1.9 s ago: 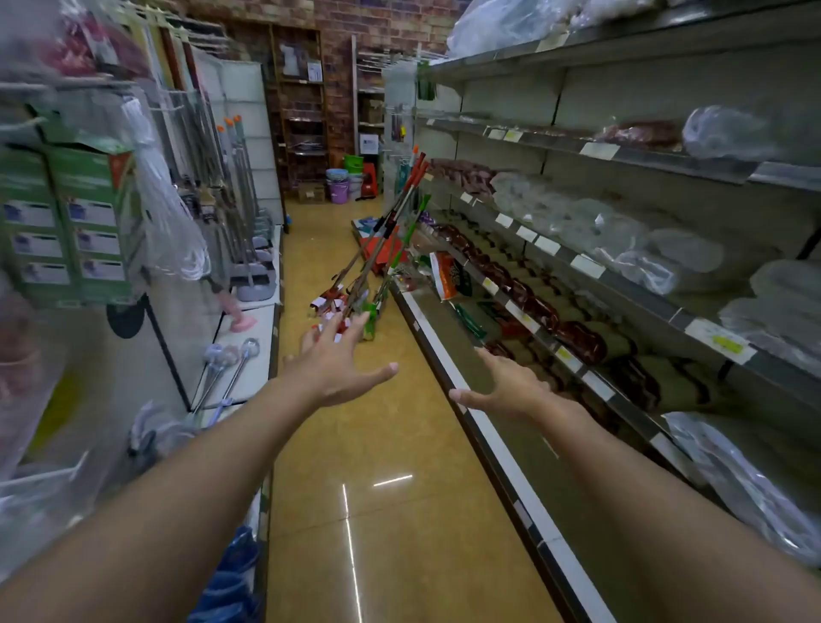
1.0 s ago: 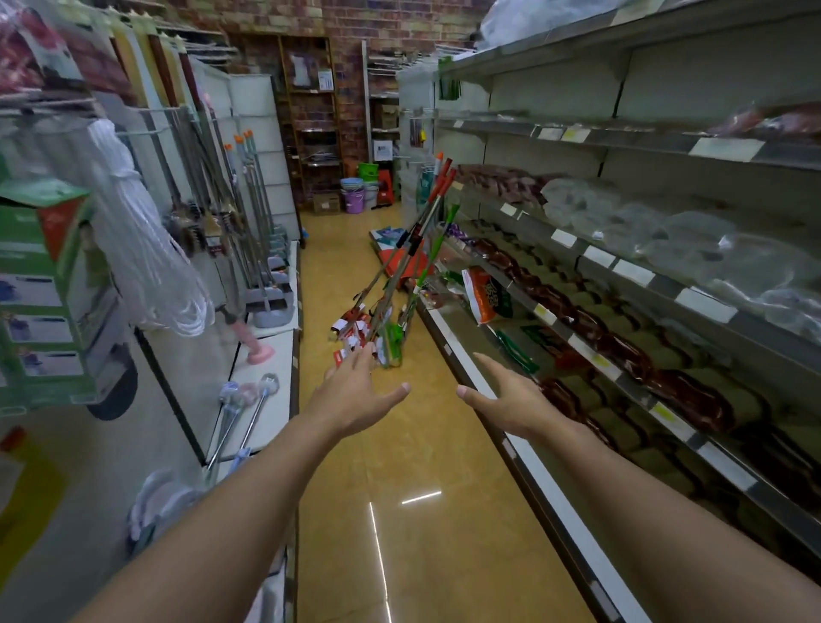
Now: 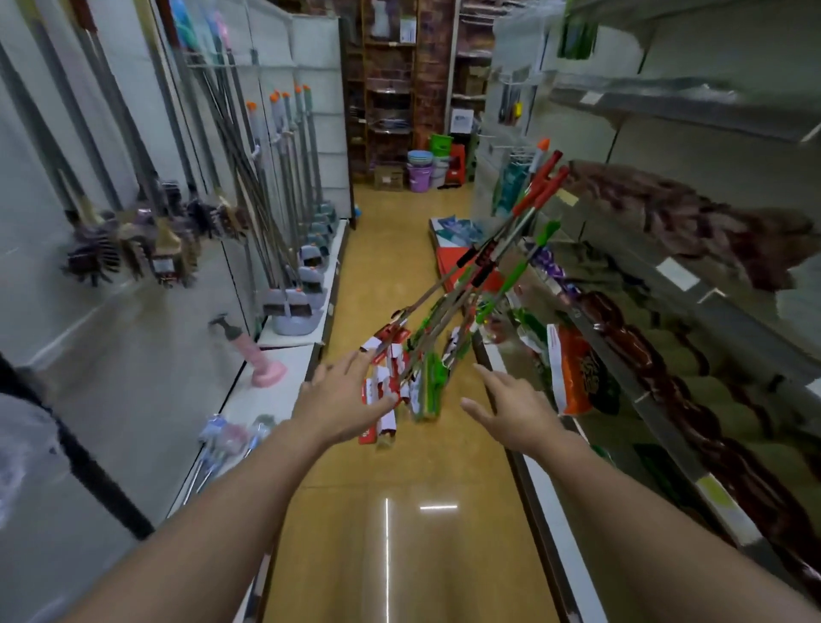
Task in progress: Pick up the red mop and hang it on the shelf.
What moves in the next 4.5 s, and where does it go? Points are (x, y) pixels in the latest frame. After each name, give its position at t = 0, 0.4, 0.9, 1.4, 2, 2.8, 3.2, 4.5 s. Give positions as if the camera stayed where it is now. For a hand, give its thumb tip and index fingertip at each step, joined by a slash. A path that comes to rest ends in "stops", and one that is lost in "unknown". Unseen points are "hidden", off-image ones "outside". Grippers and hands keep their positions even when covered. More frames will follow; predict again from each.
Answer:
left hand: (397, 391)/(370, 342) (370, 285)/(354, 263) (383, 239)/(374, 225) (414, 212)/(409, 199) (403, 206)/(408, 198) (412, 200)/(420, 193) (426, 199)/(422, 198) (479, 212)/(499, 209)
right hand: (461, 395)/(476, 355) (417, 291)/(433, 275) (415, 255)/(430, 244) (436, 230)/(451, 222) (425, 225)/(442, 224) (430, 207)/(447, 216) (446, 212)/(439, 219) (491, 199)/(500, 211)

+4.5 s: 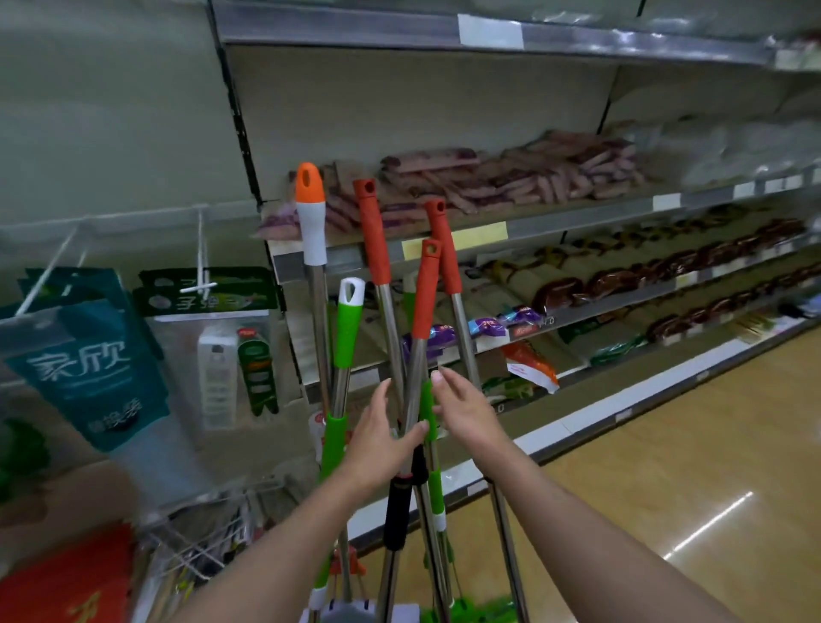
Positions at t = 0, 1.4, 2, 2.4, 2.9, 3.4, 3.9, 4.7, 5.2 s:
red-handled sponge mop: (398, 511) (395, 573) outside outside hidden hidden hidden hidden hidden
left hand: (429, 420)/(389, 374) (438, 423)/(438, 447) (349, 498)/(351, 536) outside unknown
right hand: (431, 367)/(434, 363) (425, 323)/(407, 364) (252, 366)/(258, 412) unknown

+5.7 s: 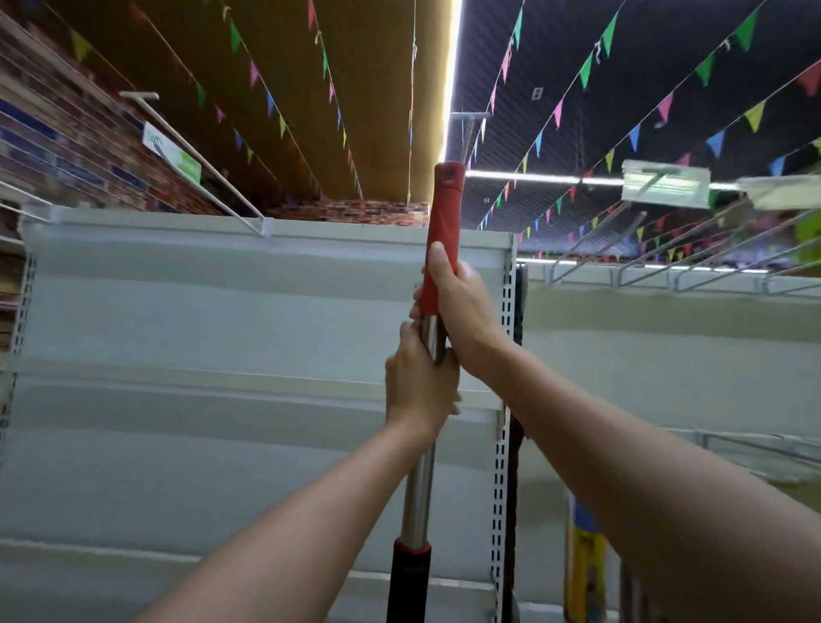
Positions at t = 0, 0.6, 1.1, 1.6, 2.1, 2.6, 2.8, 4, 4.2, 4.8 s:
red-handled sponge mop: (409, 584) (440, 543) (449, 544) (438, 536) (442, 531) (443, 529) (440, 526) (429, 489) stops
left hand: (448, 338)/(438, 332) (464, 315)/(454, 310) (472, 320)/(463, 315) (465, 327)/(454, 320) (466, 332)/(456, 325) (476, 325)/(457, 331) (468, 321)/(453, 312) (452, 352)/(429, 291) (451, 352)/(431, 297) (449, 374)/(430, 307)
right hand: (434, 241)/(422, 270) (449, 203)/(442, 225) (459, 198)/(457, 205) (459, 189)/(462, 168) (465, 203)/(464, 182) (459, 225)/(459, 206) (458, 228)/(459, 207) (438, 306)/(455, 257) (438, 307)/(454, 261) (439, 333)/(454, 276)

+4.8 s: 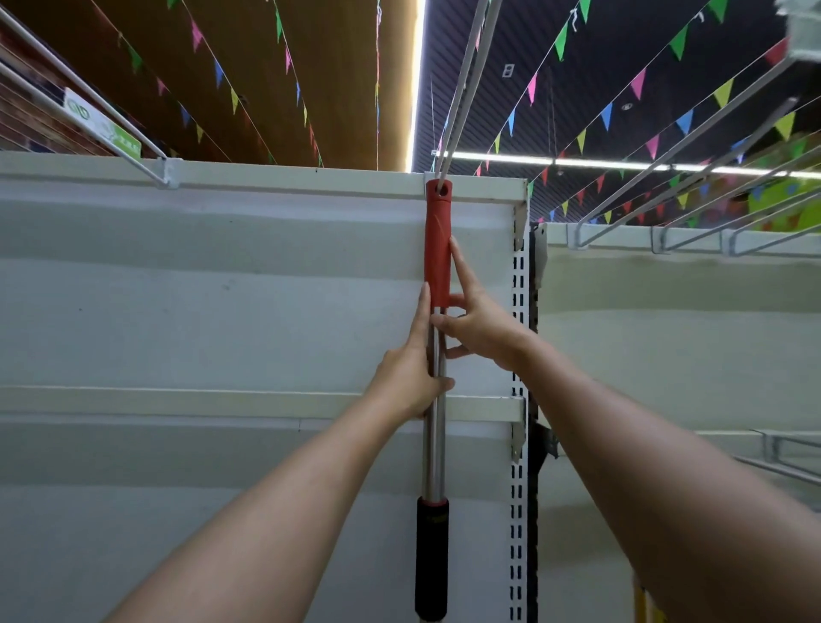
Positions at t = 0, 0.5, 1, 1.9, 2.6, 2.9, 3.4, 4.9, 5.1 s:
left hand: (448, 375)/(418, 281) (435, 416)/(421, 331) (445, 618)/(419, 538) outside/(419, 570) outside/(395, 617) outside unknown
right hand: (432, 317)/(450, 235) (434, 392)/(437, 306) (423, 568)/(445, 511) (425, 603)/(437, 542) outside/(450, 605) outside unknown

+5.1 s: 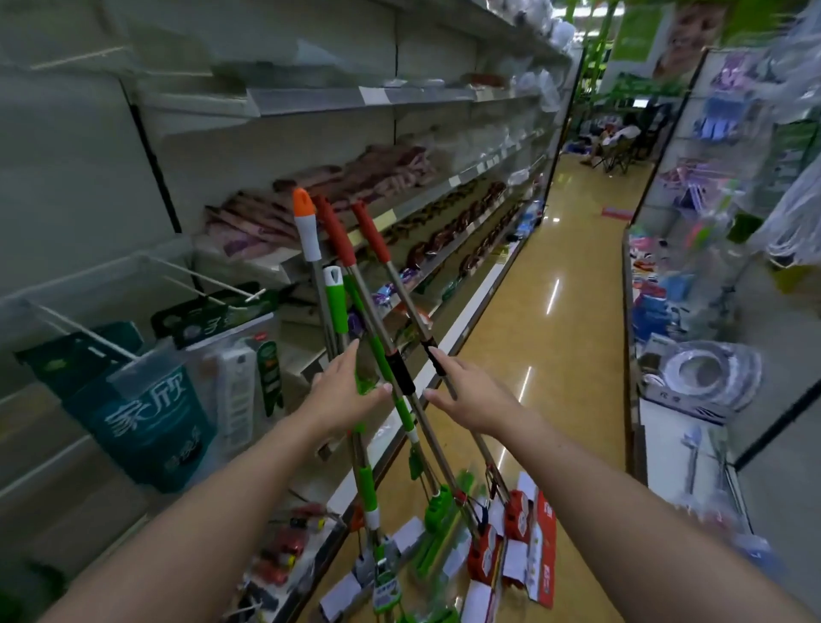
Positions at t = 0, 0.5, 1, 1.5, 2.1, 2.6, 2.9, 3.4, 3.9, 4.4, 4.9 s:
red-handled sponge mop: (436, 358) (436, 358) (437, 355) (435, 360) (441, 357) (470, 349) (488, 350) (549, 327) (595, 272) (575, 255) (529, 313)
left hand: (393, 384)/(357, 334) (447, 315)/(410, 292) (434, 297)/(398, 280) (409, 298)/(381, 285) (417, 295)/(390, 283) (452, 275)/(431, 267) (475, 269)/(456, 263) (560, 233)/(543, 225) (635, 139)/(622, 126) (603, 79)/(564, 99) (532, 149)/(529, 210)
right hand: (422, 387)/(429, 340) (438, 340)/(432, 309) (433, 333)/(425, 304) (422, 342)/(413, 312) (420, 320)/(420, 331) (452, 286)/(435, 302) (470, 289)/(454, 294) (545, 253)/(533, 257) (604, 169)/(601, 176) (582, 114)/(573, 133) (526, 92)/(539, 135)

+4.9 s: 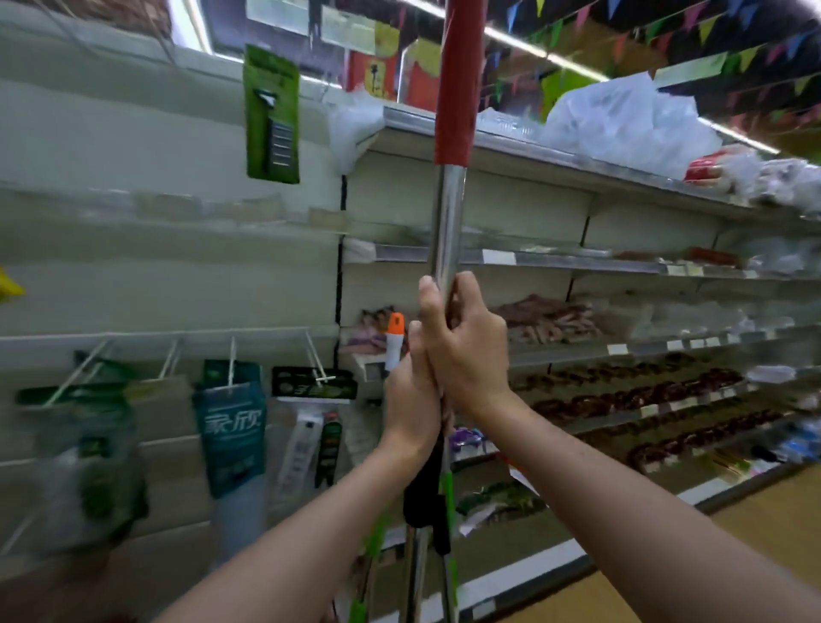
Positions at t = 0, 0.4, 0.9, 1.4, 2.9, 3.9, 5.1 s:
red-handled sponge mop: (422, 486) (181, 582) outside hidden hidden outside outside
left hand: (420, 322)/(464, 380) (204, 382)/(252, 459) outside outside unknown
right hand: (423, 278)/(445, 313) (196, 157)/(176, 174) outside unknown

